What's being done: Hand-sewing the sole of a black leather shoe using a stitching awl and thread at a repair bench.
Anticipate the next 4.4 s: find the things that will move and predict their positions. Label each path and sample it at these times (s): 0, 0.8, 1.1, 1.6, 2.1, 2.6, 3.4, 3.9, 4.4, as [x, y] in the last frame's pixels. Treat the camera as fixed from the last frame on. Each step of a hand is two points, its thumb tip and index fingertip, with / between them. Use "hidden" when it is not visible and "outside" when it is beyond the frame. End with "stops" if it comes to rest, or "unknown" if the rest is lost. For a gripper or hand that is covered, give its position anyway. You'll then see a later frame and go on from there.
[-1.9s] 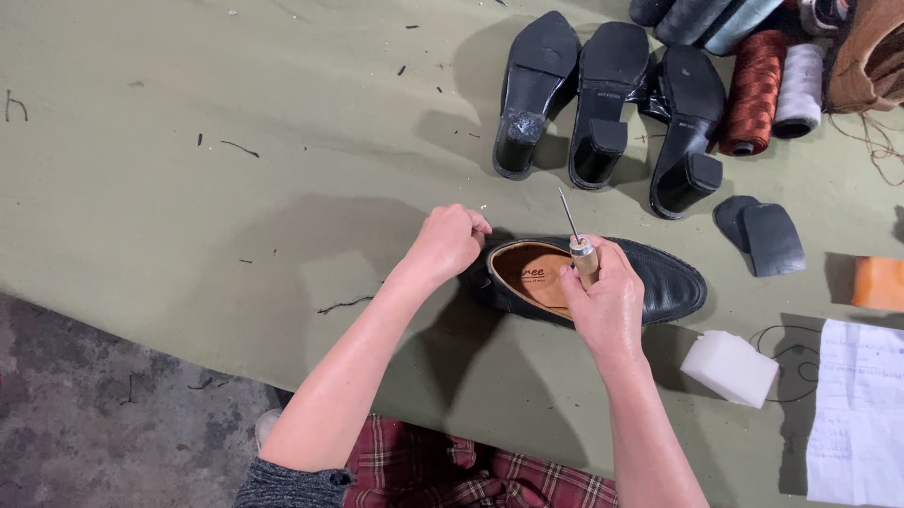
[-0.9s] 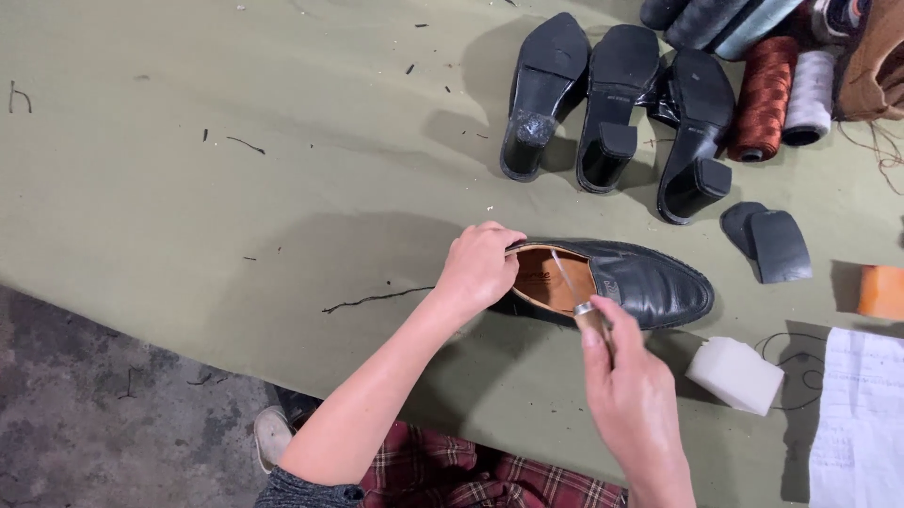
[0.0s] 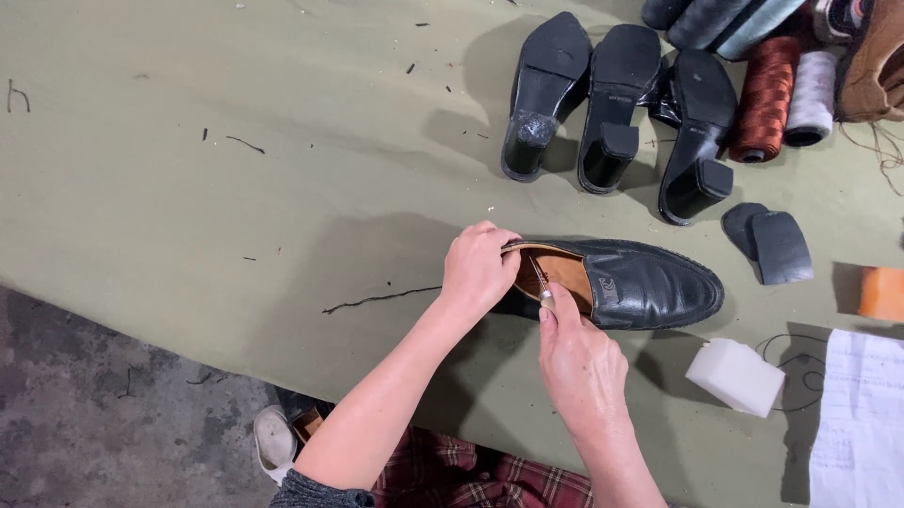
wooden-handled stitching awl: [547, 296] [545, 295] [544, 294] [542, 288] [542, 290] [542, 291] [540, 289] [539, 281] [535, 282]
right hand: [546, 318]/[554, 289] [543, 318]/[553, 289] [542, 318]/[552, 287] [540, 313]/[553, 282] [541, 314]/[553, 285] [539, 314]/[552, 283] [540, 312]/[550, 286] [537, 306]/[547, 284] [529, 295]/[545, 283]

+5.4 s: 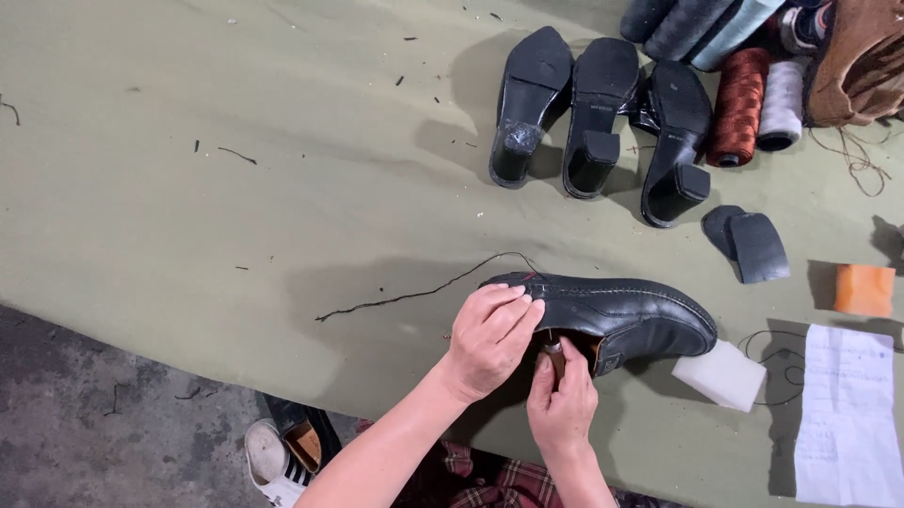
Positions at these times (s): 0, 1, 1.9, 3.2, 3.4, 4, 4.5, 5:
black sewing thread: [435, 289] [435, 289] [435, 289] [435, 289] [435, 289] [345, 314] [431, 296] [374, 312]
left hand: [536, 303]/[541, 306] [532, 321]/[542, 312] [516, 315]/[531, 306] [548, 364]/[529, 338] [510, 284]/[531, 273] [509, 280]/[539, 301] [508, 284]/[515, 290] [519, 304]/[515, 319]
right hand: [547, 362]/[563, 340] [550, 372]/[548, 349] [544, 359]/[559, 337] [549, 370]/[548, 356] [548, 370]/[545, 360] [548, 371]/[541, 365] [545, 370]/[541, 365] [545, 368]/[540, 354]

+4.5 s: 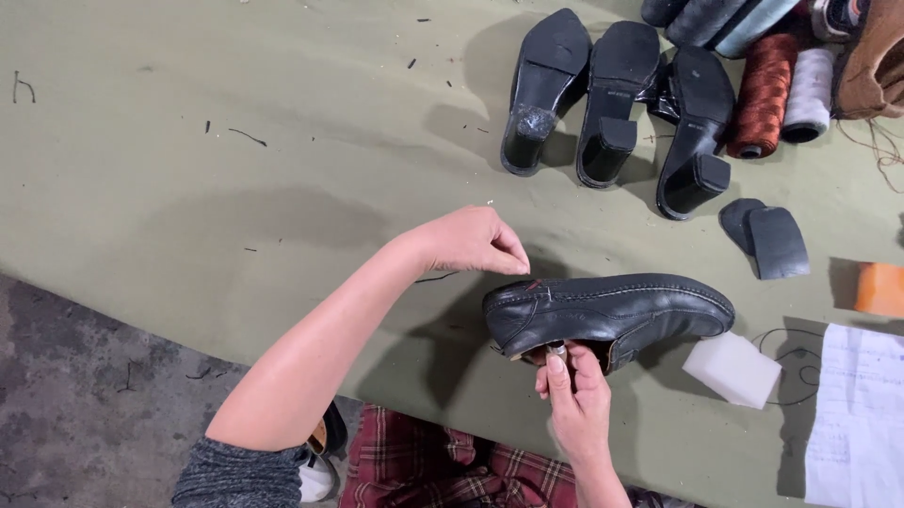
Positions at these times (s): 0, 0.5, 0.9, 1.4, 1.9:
black sewing thread: [438, 277] [380, 291] [372, 299] [373, 298] [392, 300]
left hand: [518, 271]/[525, 278] [529, 292]/[524, 307] [536, 259]/[543, 280] [522, 253]/[539, 272] [513, 298]/[519, 311]

